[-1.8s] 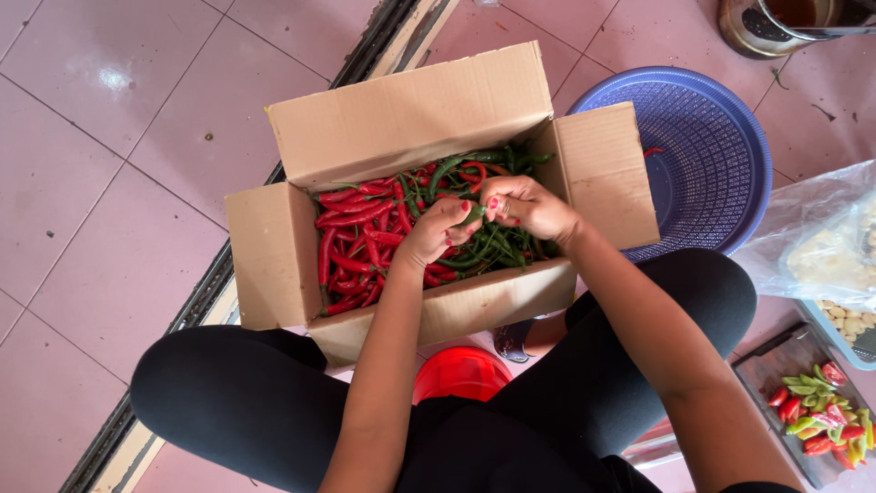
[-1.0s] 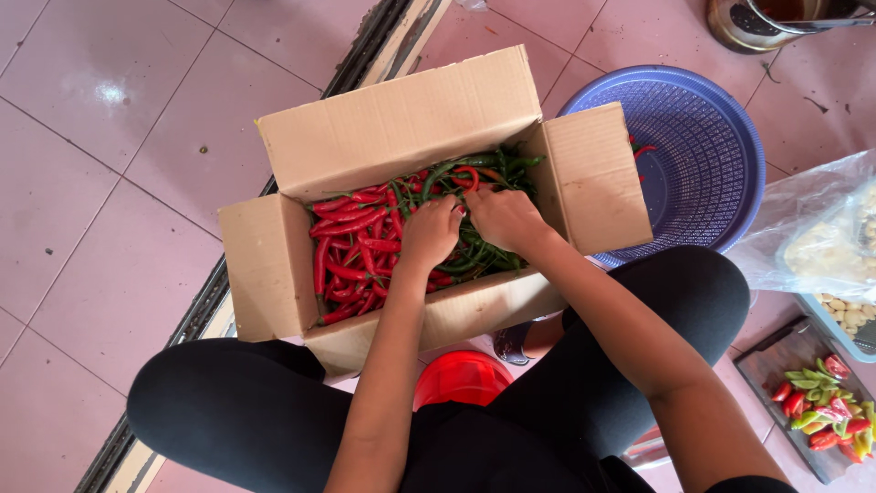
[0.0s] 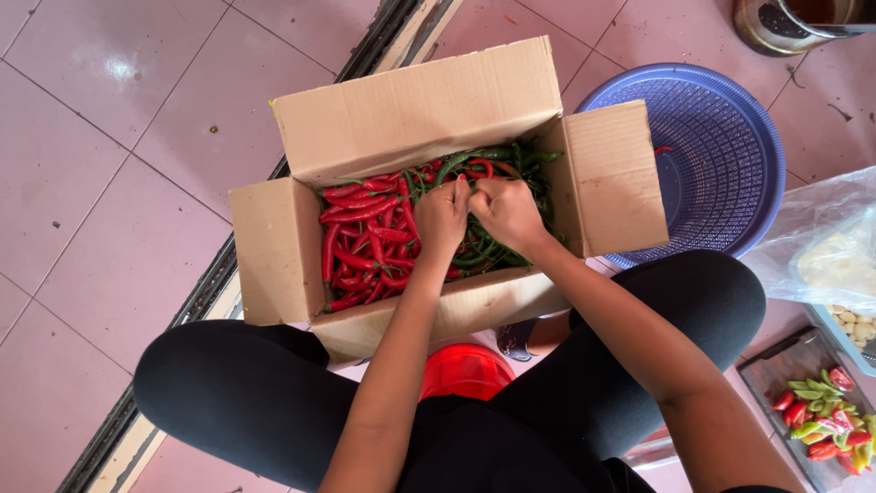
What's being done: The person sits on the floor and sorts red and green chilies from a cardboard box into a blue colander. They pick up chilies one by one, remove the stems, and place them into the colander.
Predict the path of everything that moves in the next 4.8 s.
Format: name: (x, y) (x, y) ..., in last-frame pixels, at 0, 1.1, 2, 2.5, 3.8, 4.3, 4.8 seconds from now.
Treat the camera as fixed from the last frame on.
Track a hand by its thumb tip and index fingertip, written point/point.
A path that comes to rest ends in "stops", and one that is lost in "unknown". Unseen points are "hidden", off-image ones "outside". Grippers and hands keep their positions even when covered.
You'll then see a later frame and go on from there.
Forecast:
orange-red chili: hidden hidden hidden (494, 162) (470, 171) (462, 164) (630, 84)
left hand: (465, 177)/(461, 199) (470, 177)/(463, 150) (444, 184)/(451, 165) (439, 185)/(444, 159) (457, 178)/(469, 158) (450, 173)/(460, 157) (468, 184)/(456, 156)
right hand: (480, 192)/(488, 202) (637, 104)/(644, 112) (487, 183)/(481, 172) (483, 199)/(481, 176) (497, 170)/(495, 179) (508, 165)/(502, 155) (631, 95)/(643, 93)

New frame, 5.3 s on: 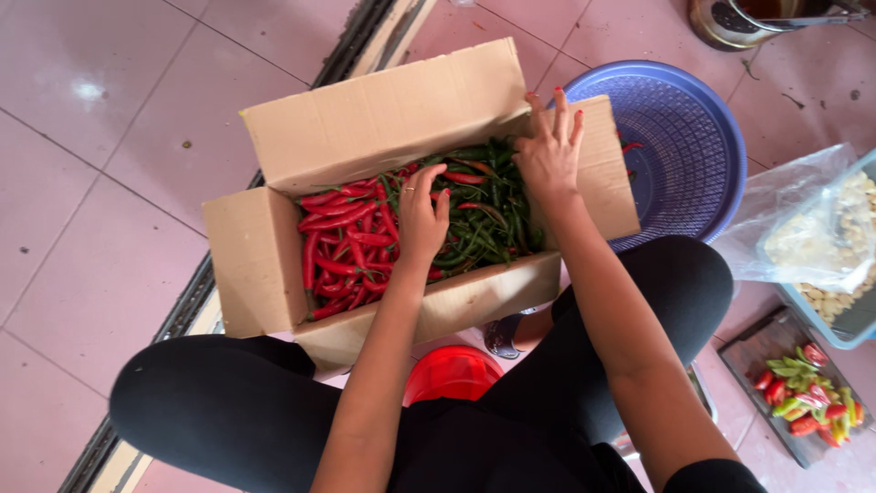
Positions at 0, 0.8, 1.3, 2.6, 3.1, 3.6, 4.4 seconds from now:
slender green chili: hidden (434, 168) (424, 150) (633, 68) hidden hidden hidden
left hand: (445, 192)/(441, 166) (443, 177)/(435, 160) (427, 173)/(436, 165) (456, 188)/(452, 166) (421, 189)/(429, 165) (464, 182)/(457, 160) (456, 185)/(454, 168)
right hand: (522, 152)/(527, 150) (459, 167)/(470, 139) (444, 201)/(453, 199) (644, 84)/(648, 77) (486, 179)/(476, 151) (478, 163)/(477, 162) (482, 154)/(489, 164)

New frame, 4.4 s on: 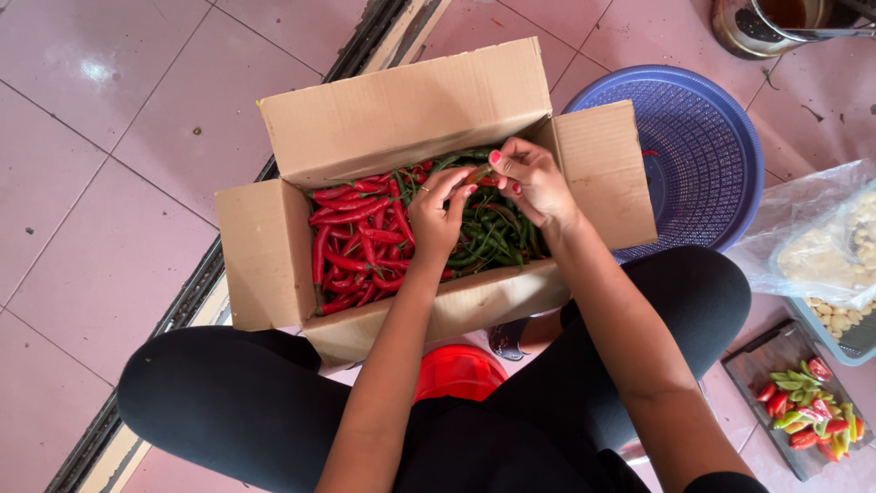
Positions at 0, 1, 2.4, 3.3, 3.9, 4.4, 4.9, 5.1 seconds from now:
brownish-orange chili: (478, 174) (515, 144) hidden hidden hidden hidden hidden hidden
bright red chili: (483, 180) (483, 180) (478, 171) (434, 167) (482, 188) hidden hidden hidden
left hand: (469, 184)/(468, 167) (479, 190)/(463, 165) (467, 181)/(464, 162) (437, 169)/(444, 154) (486, 198)/(481, 172) (451, 207)/(451, 186) (459, 173)/(462, 157) (460, 175)/(459, 162)
right hand: (497, 154)/(503, 165) (545, 140)/(545, 135) (492, 156)/(488, 159) (470, 186)/(467, 196) (499, 168)/(497, 153) (650, 114)/(665, 97) (479, 189)/(477, 165) (485, 186)/(489, 170)

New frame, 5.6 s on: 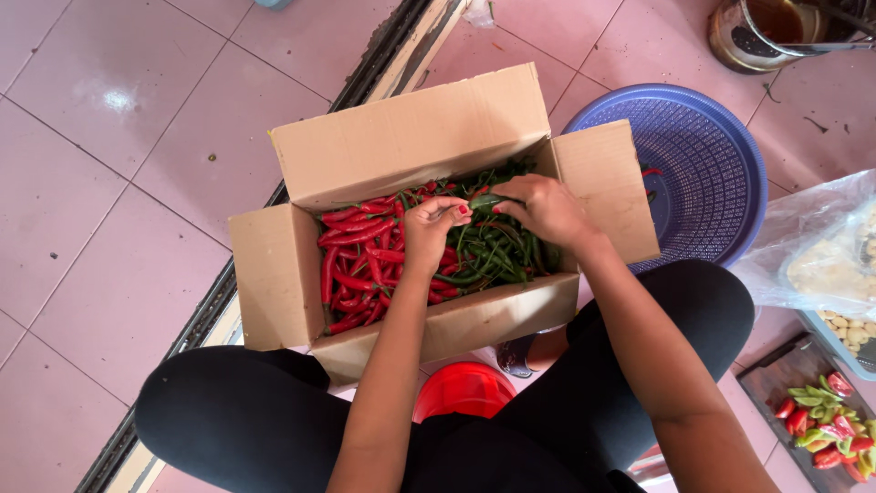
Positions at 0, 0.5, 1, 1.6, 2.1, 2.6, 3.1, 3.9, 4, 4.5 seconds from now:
dark green chili: (489, 201) (640, 119) hidden hidden hidden hidden hidden hidden hidden hidden
short green chili: hidden hidden hidden (471, 199) (474, 202) (582, 132) hidden hidden hidden hidden
thin green chili: hidden hidden hidden hidden hidden hidden hidden (465, 192) (466, 191) (475, 209)
left hand: (463, 206)/(466, 203) (458, 207)/(452, 205) (452, 218)/(451, 201) (472, 203)/(463, 194) (460, 202)/(460, 199) (458, 210)/(455, 205) (454, 214)/(448, 193) (467, 199)/(461, 184) (465, 198)/(460, 190) (464, 203)/(465, 202)
right hand: (496, 208)/(495, 190) (651, 139)/(658, 127) (515, 189)/(507, 167) (477, 208)/(487, 194) (478, 212)/(487, 197) (582, 141)/(582, 122) (544, 181)/(535, 158) (490, 198)/(476, 183) (487, 199)/(471, 182) (485, 207)/(482, 207)

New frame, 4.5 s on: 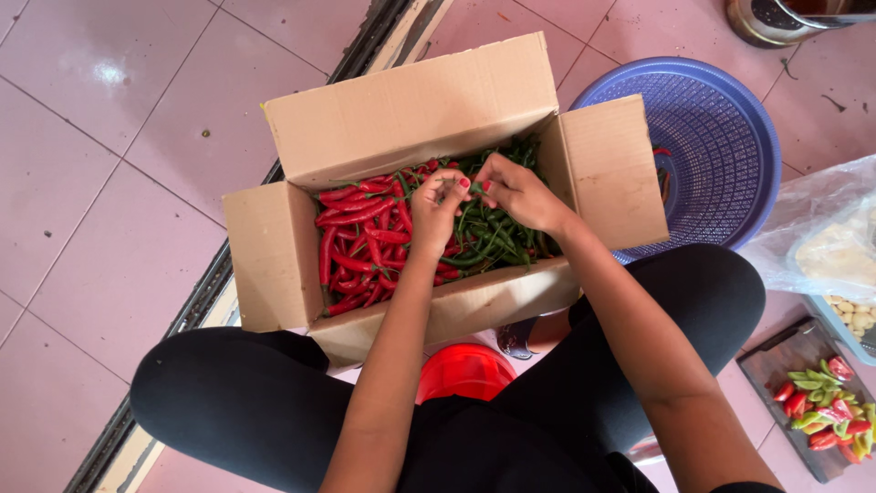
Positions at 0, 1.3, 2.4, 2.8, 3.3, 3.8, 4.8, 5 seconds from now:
curved red-orange chili: hidden (477, 166) (476, 193) (479, 186) (587, 114) hidden hidden hidden
left hand: (464, 182)/(465, 181) (450, 180)/(432, 160) (462, 176)/(466, 163) (471, 181)/(464, 174) (473, 190)/(470, 172) (462, 193)/(460, 175) (445, 171)/(440, 155) (437, 170)/(432, 154)
right hand: (486, 186)/(482, 186) (481, 173)/(483, 164) (488, 164)/(485, 171) (518, 169)/(518, 155) (587, 115)/(593, 114) (499, 192)/(492, 170) (492, 169)/(483, 178) (488, 181)/(484, 184)

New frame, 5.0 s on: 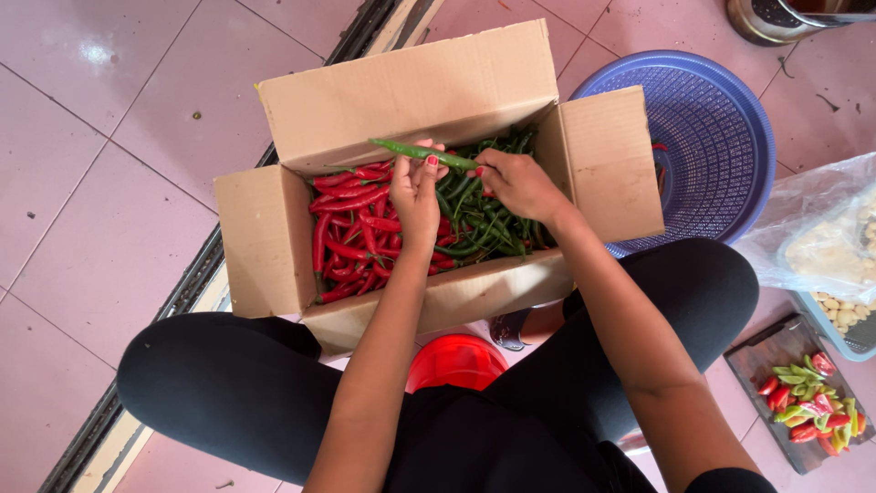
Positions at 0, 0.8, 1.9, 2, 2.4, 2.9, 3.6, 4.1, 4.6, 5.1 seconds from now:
long light green chili: (426, 153) (408, 150) hidden hidden hidden hidden hidden hidden hidden hidden
glossy green chili: hidden hidden hidden hidden hidden (475, 160) (461, 158) (465, 156) (509, 121) hidden
left hand: (431, 158)/(427, 143) (417, 153)/(420, 141) (429, 182)/(441, 150) (428, 182)/(440, 150) (446, 163)/(435, 138) (467, 174)/(461, 158) (451, 171)/(455, 161) (461, 170)/(453, 158) (459, 169)/(443, 142) (445, 174)/(441, 146)
right hand: (482, 171)/(479, 174) (493, 166)/(495, 144) (492, 186)/(475, 178) (475, 201)/(464, 192) (478, 177)/(480, 164) (493, 158)/(493, 142) (489, 147)/(487, 170) (509, 156)/(511, 153) (549, 119)/(549, 105) (638, 105)/(656, 78)

